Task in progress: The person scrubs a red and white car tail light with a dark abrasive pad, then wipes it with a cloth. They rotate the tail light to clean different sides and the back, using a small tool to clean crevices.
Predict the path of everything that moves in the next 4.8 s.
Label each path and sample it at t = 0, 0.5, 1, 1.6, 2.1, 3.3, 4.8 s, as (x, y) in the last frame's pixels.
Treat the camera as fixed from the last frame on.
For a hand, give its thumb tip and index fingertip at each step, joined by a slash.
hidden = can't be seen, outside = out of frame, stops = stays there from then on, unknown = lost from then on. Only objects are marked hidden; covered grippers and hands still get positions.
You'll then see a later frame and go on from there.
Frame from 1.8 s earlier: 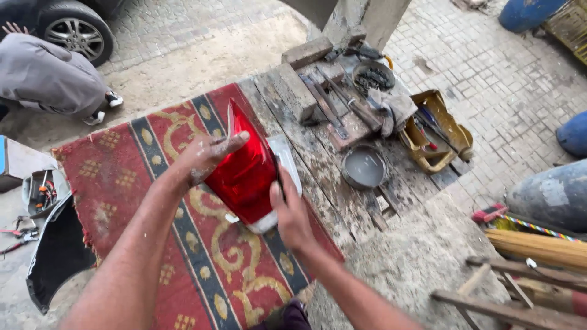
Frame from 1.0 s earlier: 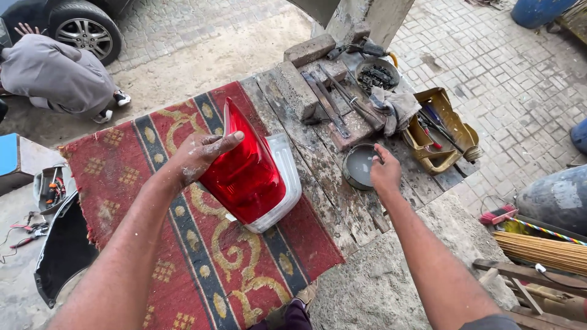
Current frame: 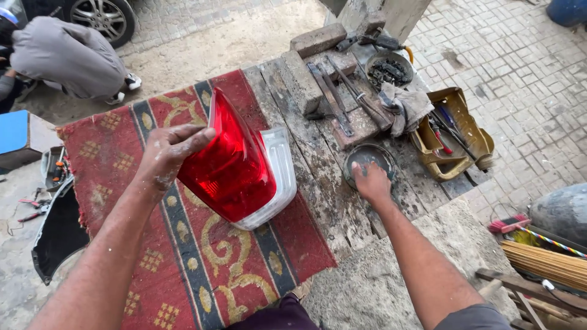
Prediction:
red and white car tail light: (238, 167) (239, 168) (226, 159) (234, 191) (245, 184) stops
dark abrasive pad: (365, 172) (373, 185) stops
left hand: (218, 131)/(218, 128) (195, 165)/(184, 144) (156, 146)/(166, 127) (192, 133)/(208, 131) (229, 168)/(205, 150) (256, 192)/(208, 152) (257, 187)/(209, 153)
right hand: (353, 167)/(362, 170) (290, 172)/(290, 181) (288, 171)/(288, 179) (279, 232)/(279, 240) (282, 217)/(296, 246) (238, 148)/(238, 136) (261, 169)/(270, 164)

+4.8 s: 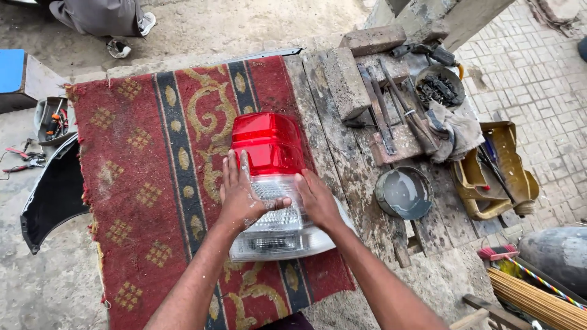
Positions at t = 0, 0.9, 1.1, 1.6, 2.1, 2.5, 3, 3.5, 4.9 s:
red and white car tail light: (277, 188) (276, 191) (278, 186) (281, 188) (281, 194) (277, 191) (275, 191) (270, 193) (325, 158)
left hand: (294, 202)/(241, 150) (316, 237)/(318, 210) (302, 223)/(281, 179) (264, 213)/(235, 184) (248, 207)/(230, 183) (261, 198)/(247, 177) (249, 198)/(242, 181) (225, 191)/(239, 202) (318, 174)/(310, 188)
right hand: (296, 178)/(301, 170) (320, 207)/(316, 190) (338, 225)/(347, 212) (314, 201)/(315, 186) (263, 203)/(281, 180) (291, 175)/(298, 175) (299, 178)/(304, 177) (257, 224)/(278, 185) (320, 214)/(310, 177)

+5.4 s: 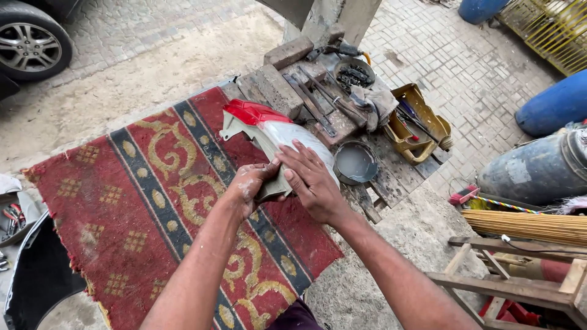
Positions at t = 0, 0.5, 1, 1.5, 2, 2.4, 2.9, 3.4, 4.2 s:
red and white car tail light: (280, 148) (278, 147) (271, 155) (282, 154) (277, 191) (252, 211) (243, 209) (246, 200) (246, 200)
left hand: (281, 157)/(281, 172) (282, 158)/(281, 171) (264, 163)/(262, 179) (280, 168)/(260, 168) (269, 209)/(252, 194) (235, 237)/(234, 196) (226, 216)/(193, 150) (221, 190)/(194, 175) (225, 183)/(203, 176)
right hand: (285, 174)/(275, 155) (306, 174)/(303, 148) (298, 163)/(302, 145) (315, 150)/(304, 157) (311, 139)/(308, 162) (283, 164)/(286, 187) (282, 167)/(285, 191) (283, 174)/(318, 168) (276, 186)/(293, 160)

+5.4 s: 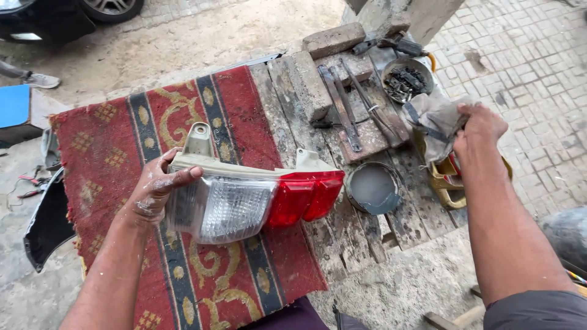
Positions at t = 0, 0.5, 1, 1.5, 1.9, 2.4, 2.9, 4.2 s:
red and white car tail light: (249, 194) (244, 202) (238, 217) (221, 235) (228, 226) (226, 225) (223, 228) (223, 220)
grey cloth rag: (438, 124) (416, 198) (367, 204) (192, 154) (199, 155) (199, 163) (201, 162) (203, 148)
left hand: (199, 172)/(197, 154) (199, 175)/(198, 156) (210, 197)/(201, 172) (203, 210)/(195, 177) (206, 204)/(198, 173) (205, 207)/(196, 176) (206, 207)/(197, 178) (207, 198)/(199, 172)
right hand: (456, 108)/(473, 107) (434, 152)/(436, 153) (355, 162)/(374, 147) (193, 174)/(182, 168) (214, 169)/(195, 165) (212, 168)/(195, 173) (222, 175)/(213, 168) (211, 166)/(196, 158)

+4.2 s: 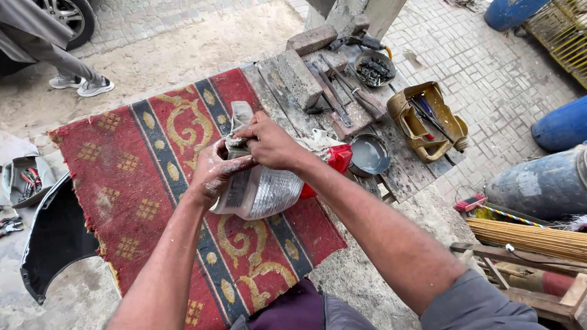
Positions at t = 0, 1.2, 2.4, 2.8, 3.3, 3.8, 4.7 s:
grey cloth rag: (240, 128) (246, 139) (290, 125) (243, 132) (245, 134) (246, 130) (250, 140)
right hand: (248, 144)/(232, 139) (273, 152)/(256, 157) (303, 113)/(296, 109) (239, 130)/(231, 118) (237, 120)/(242, 123) (238, 127)/(237, 117) (238, 129)/(239, 125)

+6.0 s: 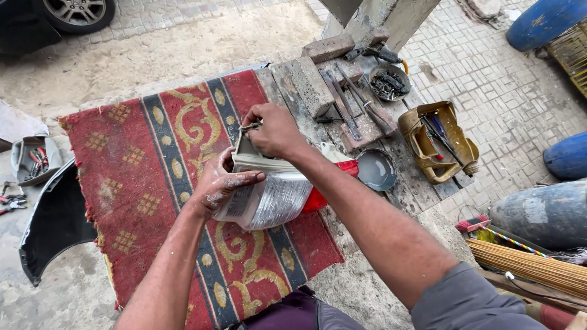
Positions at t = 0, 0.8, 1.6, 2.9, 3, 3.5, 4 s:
grey cloth rag: (255, 140) (267, 148) (261, 140) (303, 139) (298, 140) (260, 147) (290, 139)
right hand: (248, 134)/(245, 128) (256, 138)/(254, 136) (248, 132)/(242, 127) (293, 123)/(293, 117) (285, 124)/(286, 118) (247, 126)/(254, 118) (279, 125)/(278, 115)

